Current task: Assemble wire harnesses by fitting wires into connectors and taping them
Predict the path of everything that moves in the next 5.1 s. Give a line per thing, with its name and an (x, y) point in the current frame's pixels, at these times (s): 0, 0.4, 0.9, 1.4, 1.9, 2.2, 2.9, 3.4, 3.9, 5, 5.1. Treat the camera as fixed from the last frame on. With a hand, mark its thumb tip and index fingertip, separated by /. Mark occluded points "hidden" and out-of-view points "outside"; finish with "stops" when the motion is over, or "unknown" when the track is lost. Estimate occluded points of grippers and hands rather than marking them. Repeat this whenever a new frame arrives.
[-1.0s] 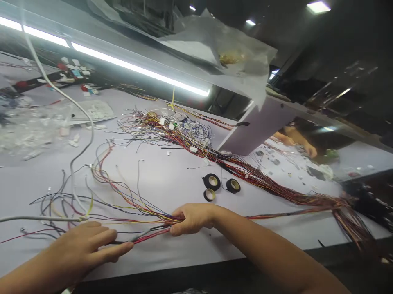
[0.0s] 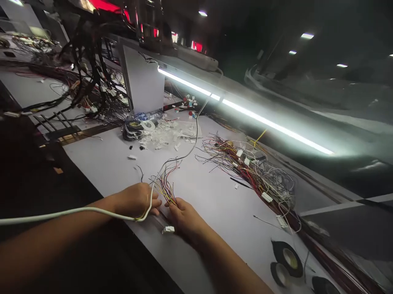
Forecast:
multicolored wire harness: (176, 214) (177, 208) (197, 216) (200, 222) (203, 220) (204, 220) (202, 220) (202, 219) (194, 213) (189, 198) (190, 198)
left hand: (151, 215)/(151, 208) (154, 204)/(162, 201) (160, 186)/(155, 168) (180, 212)/(175, 216) (177, 191)/(179, 184) (176, 191)/(176, 181) (175, 190)/(176, 181) (180, 190)/(183, 185) (176, 168)/(179, 169) (174, 139)/(172, 137) (179, 142)/(178, 140)
right hand: (160, 206)/(156, 211) (161, 183)/(157, 185) (189, 173)/(198, 165) (198, 213)/(192, 205) (206, 209)/(202, 201) (207, 209)/(204, 202) (200, 211)/(200, 199) (197, 203)/(196, 192) (178, 183)/(174, 179) (195, 174)/(192, 176) (194, 173)/(191, 176)

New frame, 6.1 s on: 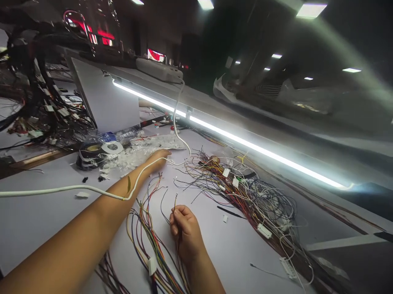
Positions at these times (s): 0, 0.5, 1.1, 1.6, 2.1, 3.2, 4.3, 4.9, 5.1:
multicolored wire harness: (161, 261) (162, 267) (165, 270) (163, 272) (164, 271) (164, 275) (165, 274) stops
small white connector: hidden (169, 169) (165, 220) (166, 214) (168, 214) stops
left hand: (162, 161)/(163, 157) (161, 176)/(163, 170) (159, 213)/(155, 222) (156, 216)/(158, 212) (155, 216)/(157, 212) (160, 219)/(159, 213) (158, 222)/(159, 218) stops
right hand: (167, 213)/(166, 216) (169, 213)/(169, 210) (161, 225)/(161, 225) (163, 220)/(162, 220) (165, 224)/(163, 227) (166, 220)/(161, 222) (168, 223)/(167, 227) (165, 224)/(162, 226) (164, 223)/(161, 225)

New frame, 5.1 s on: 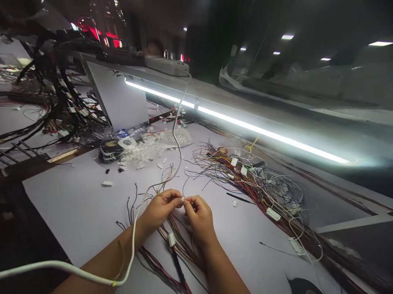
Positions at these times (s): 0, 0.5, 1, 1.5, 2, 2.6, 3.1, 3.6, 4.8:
small white connector: (183, 199) (184, 201) (176, 195) (183, 203) (183, 202) (182, 204) (183, 199) (183, 200) (183, 204)
left hand: (173, 202)/(173, 200) (175, 204)/(174, 203) (170, 197)/(169, 193) (172, 204)/(176, 205) (172, 204)/(177, 205) (172, 205)/(179, 206) (173, 201)/(174, 196) (173, 202)/(175, 199) (176, 208)/(177, 205)
right hand: (178, 205)/(176, 207) (176, 205)/(175, 209) (185, 199)/(184, 204) (178, 204)/(176, 205) (179, 207)/(174, 208) (179, 207)/(175, 207) (179, 204)/(178, 205) (179, 205)/(176, 205) (177, 209)/(174, 211)

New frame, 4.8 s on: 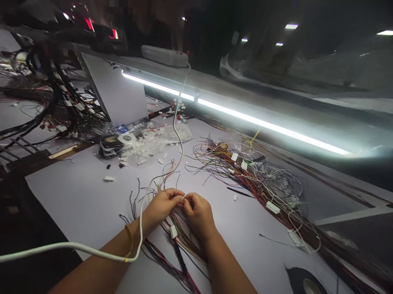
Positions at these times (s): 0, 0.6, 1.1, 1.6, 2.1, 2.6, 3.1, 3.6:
multicolored wire harness: (183, 237) (175, 233) (176, 233) (177, 234) (212, 270) (203, 267) outside (202, 279)
wide white connector with gray wires: (295, 238) (295, 238) (295, 238) (295, 238) (295, 238) (295, 238) (328, 231) (252, 281)
left hand: (177, 202)/(178, 199) (175, 202)/(175, 201) (174, 199)/(174, 198) (173, 194)/(175, 200) (159, 183)/(161, 182) (159, 182)/(163, 187) (208, 255)/(196, 256) (248, 285)/(241, 270)
right hand: (178, 203)/(175, 204) (176, 204)/(174, 208) (176, 203)/(174, 207) (177, 198)/(170, 198) (164, 221)/(162, 208) (256, 274)/(244, 257) (322, 226)/(310, 219) outside/(278, 281)

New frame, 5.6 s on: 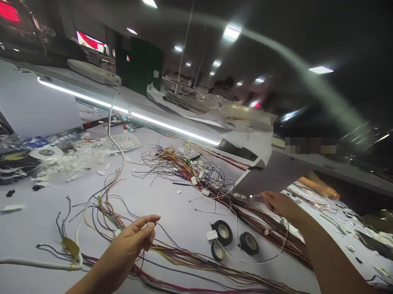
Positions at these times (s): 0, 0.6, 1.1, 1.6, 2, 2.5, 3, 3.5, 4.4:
multicolored wire harness: (157, 253) (136, 258) (142, 258) (142, 260) (140, 261) (142, 259) (139, 261) (138, 256) (136, 258)
small white connector: hidden (133, 240) (136, 246) (137, 249) (137, 248) (136, 249) (135, 251) (135, 249) (132, 254)
wide white connector with gray wires: (212, 235) (189, 237) (186, 236) (185, 236) (188, 231) (187, 232) (189, 230) (188, 229) (187, 232)
left hand: (146, 224)/(149, 221) (116, 249)/(124, 244) (123, 252)/(125, 241) (124, 256)/(123, 248) (127, 256)/(125, 256) (125, 258)/(126, 246) (124, 259)/(128, 256) (121, 256)/(124, 250) (120, 260)/(121, 256)
right hand: (252, 198)/(251, 201) (131, 243)/(132, 245) (135, 251)/(134, 254) (141, 257)/(135, 261) (136, 259)/(132, 261) (143, 252)/(136, 249) (138, 253)/(133, 256) (136, 261)/(134, 269) (137, 261)/(135, 271)

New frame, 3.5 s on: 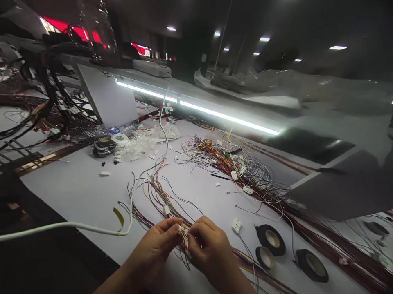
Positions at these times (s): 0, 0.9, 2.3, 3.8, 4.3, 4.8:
multicolored wire harness: (184, 235) (183, 236) (170, 217) (178, 234) (182, 235) (184, 232)
small white connector: (182, 229) (180, 232) (144, 170) hidden hidden hidden
wide white connector with gray wires: (236, 225) (236, 228) (236, 227) (247, 223) stops
left hand: (171, 230)/(172, 226) (171, 233)/(171, 230) (138, 174)/(142, 173) (132, 246)/(133, 246) (144, 251)/(153, 247) (133, 256)/(144, 254)
right hand: (183, 239)/(182, 246) (184, 239)/(183, 247) (170, 204)/(168, 212) (174, 266)/(167, 261) (177, 263)/(169, 254) (178, 259)/(171, 253)

